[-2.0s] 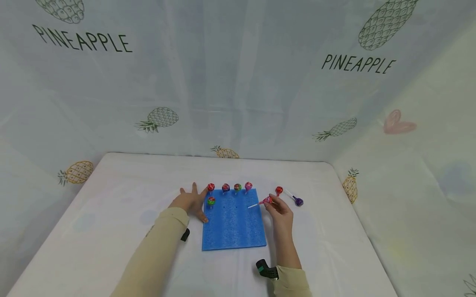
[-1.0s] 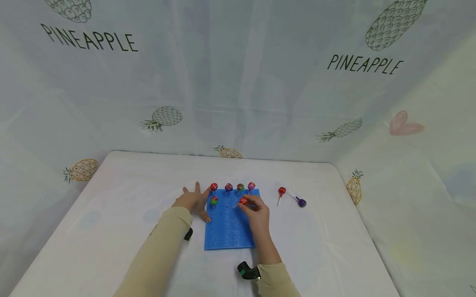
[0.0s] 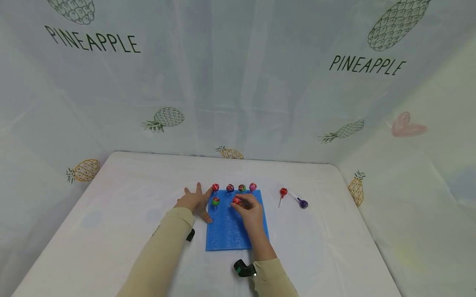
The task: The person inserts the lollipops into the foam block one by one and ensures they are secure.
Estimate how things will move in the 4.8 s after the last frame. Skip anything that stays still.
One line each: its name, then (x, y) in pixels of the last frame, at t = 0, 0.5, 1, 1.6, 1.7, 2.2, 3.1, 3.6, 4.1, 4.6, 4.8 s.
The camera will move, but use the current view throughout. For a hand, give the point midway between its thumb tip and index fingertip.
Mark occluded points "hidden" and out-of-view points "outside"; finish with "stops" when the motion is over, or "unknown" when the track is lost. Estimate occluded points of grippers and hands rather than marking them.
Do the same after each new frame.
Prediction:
right hand: (234, 202) (232, 202) (231, 201) (230, 201) (230, 201) (229, 201) (229, 201) (229, 201) (236, 201) (253, 199) (261, 199)

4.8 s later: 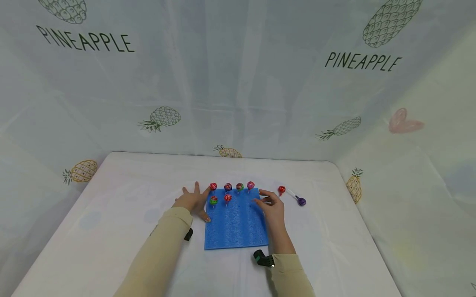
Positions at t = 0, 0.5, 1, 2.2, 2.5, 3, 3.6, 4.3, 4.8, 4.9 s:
red lollipop: (281, 190) (281, 190) (281, 190) (279, 191) (278, 193) (277, 193) (277, 194) (276, 197) (275, 201) (274, 201)
right hand: (259, 197) (272, 197) (280, 197) (284, 195) (281, 198) (281, 198) (279, 198) (277, 200) (275, 205) (274, 206)

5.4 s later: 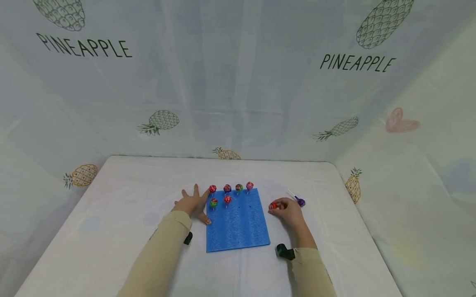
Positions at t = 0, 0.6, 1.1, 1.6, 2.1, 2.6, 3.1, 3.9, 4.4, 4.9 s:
red lollipop: (274, 205) (268, 205) (264, 200) (253, 198) (248, 197) (244, 198) (242, 198) stops
right hand: (273, 210) (268, 210) (264, 203) (253, 201) (247, 200) (243, 202) stops

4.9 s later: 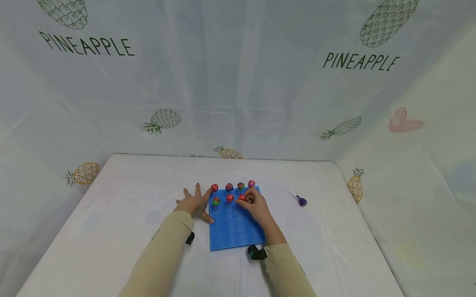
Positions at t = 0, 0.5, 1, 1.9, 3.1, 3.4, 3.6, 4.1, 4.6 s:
right hand: (241, 201) (243, 201) (263, 202) (300, 208) (301, 209) (300, 211) stops

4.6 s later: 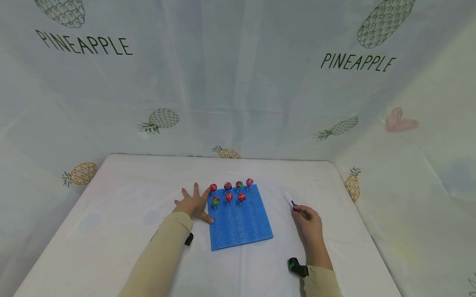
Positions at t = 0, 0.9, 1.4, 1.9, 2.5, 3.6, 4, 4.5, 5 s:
purple lollipop: (295, 207) (289, 208) (274, 201) (270, 201) (268, 200) (264, 196) stops
right hand: (298, 213) (293, 211) (277, 205) (273, 204) (271, 201) (265, 197) (264, 198) stops

